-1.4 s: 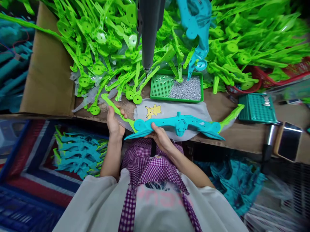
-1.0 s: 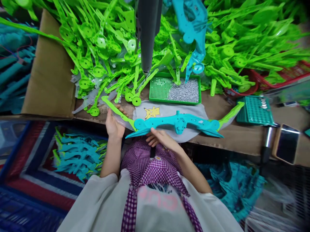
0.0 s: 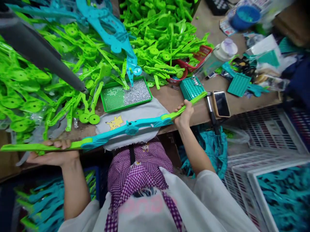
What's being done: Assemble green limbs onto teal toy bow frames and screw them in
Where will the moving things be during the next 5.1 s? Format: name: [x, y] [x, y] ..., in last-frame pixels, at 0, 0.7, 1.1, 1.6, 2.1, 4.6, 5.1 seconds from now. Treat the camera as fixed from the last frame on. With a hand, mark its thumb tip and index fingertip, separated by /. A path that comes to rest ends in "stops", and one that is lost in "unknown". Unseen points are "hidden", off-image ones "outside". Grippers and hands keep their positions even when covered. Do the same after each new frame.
teal toy bow with green limbs: [132, 127] [127, 121] [129, 119] [132, 119] [137, 122] [132, 124] [132, 124]
left hand: [23, 151]/[52, 143] [168, 127]/[164, 124] [171, 120]/[165, 119] [167, 140]/[166, 132] [121, 133]/[119, 127] unknown
right hand: [188, 96]/[184, 105] [192, 87]/[182, 98] [193, 84]/[183, 95] [202, 89]/[188, 98] [206, 99]/[189, 100] [156, 107]/[156, 110] [149, 122]/[149, 111]

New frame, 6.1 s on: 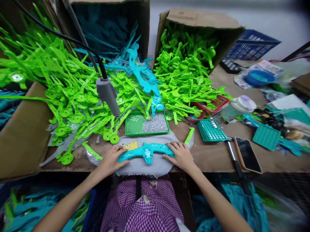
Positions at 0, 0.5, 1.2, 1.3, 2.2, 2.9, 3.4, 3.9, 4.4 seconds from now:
teal toy bow with green limbs: [147, 151] [147, 151] [146, 150] [148, 151] [147, 149] [150, 156] [150, 158] [150, 150] [151, 158]
left hand: [127, 160]/[127, 150] [128, 158]/[129, 151] [128, 158]/[127, 152] [128, 158]/[127, 152] [123, 156]/[125, 148] [125, 163]/[126, 155] [125, 164]/[126, 158] [130, 154]/[130, 150] [133, 159]/[133, 157]
right hand: [163, 155]/[166, 144] [163, 156]/[165, 144] [168, 129]/[167, 125] [177, 133]/[176, 130] [226, 124]/[211, 127] [197, 152]/[191, 146] [179, 158]/[177, 149] [182, 156]/[180, 146] [175, 153]/[177, 154]

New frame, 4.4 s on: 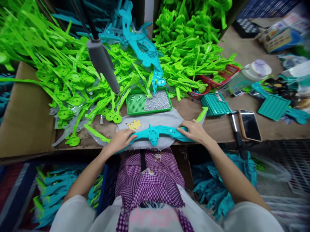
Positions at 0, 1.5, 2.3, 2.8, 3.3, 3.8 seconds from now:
left hand: [136, 135]/[137, 133] [93, 137]/[105, 137] [91, 136]/[102, 136] [97, 137]/[103, 135] [76, 145]/[83, 138] [81, 145]/[88, 144]
right hand: [177, 128]/[180, 129] [127, 144]/[128, 149] [150, 145]/[151, 150] [200, 124]/[202, 124] [203, 119]/[208, 120] [203, 122]/[203, 122]

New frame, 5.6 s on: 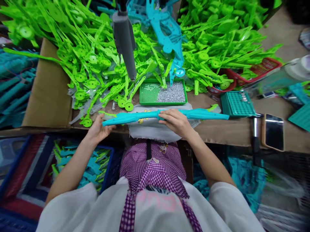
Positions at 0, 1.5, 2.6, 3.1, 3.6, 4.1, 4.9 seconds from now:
teal toy bow with green limbs: [162, 115] [159, 118] [157, 118] [156, 119] [156, 120] [155, 121] [154, 123]
right hand: [160, 122]/[157, 118] [195, 123]/[195, 115] [196, 122]/[193, 120] [195, 121]/[192, 120] [196, 122]/[191, 119] [195, 123]/[191, 120] [195, 125]/[191, 121]

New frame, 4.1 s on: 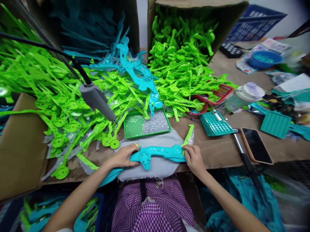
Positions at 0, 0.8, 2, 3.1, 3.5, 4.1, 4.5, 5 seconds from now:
teal toy bow with green limbs: [145, 156] [145, 158] [145, 155] [145, 155] [147, 154] [145, 152] [150, 150] [150, 153]
left hand: [139, 164]/[139, 153] [140, 167]/[140, 154] [140, 165]/[139, 153] [140, 162]/[140, 151] [138, 161]/[139, 150] [187, 179]/[182, 171] [193, 154]/[192, 158] [127, 171]/[122, 160]
right hand: [185, 151]/[181, 148] [185, 153]/[181, 149] [184, 151]/[181, 149] [199, 139]/[196, 140] [202, 135]/[199, 137] [198, 131]/[201, 133] [200, 128]/[203, 132] [194, 134]/[199, 131]

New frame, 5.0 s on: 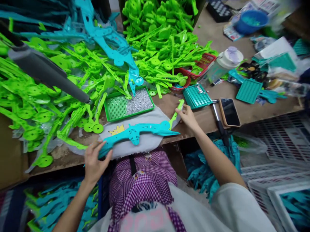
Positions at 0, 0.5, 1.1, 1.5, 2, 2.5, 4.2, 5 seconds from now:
teal toy bow with green limbs: [133, 133] [134, 135] [138, 134] [136, 133] [137, 132] [136, 136] [129, 141] [129, 135]
left hand: [111, 151]/[106, 143] [74, 151]/[73, 150] [70, 155]/[65, 162] [70, 158]/[66, 157] [82, 158]/[74, 156] [88, 161]/[83, 154] [59, 167]/[74, 164] [72, 152]/[71, 152]
right hand: [175, 109]/[180, 106] [182, 109]/[189, 106] [189, 108]/[196, 112] [190, 110]/[196, 110] [186, 108]/[190, 114] [90, 160]/[90, 150] [171, 116]/[176, 113] [168, 119]/[171, 112]

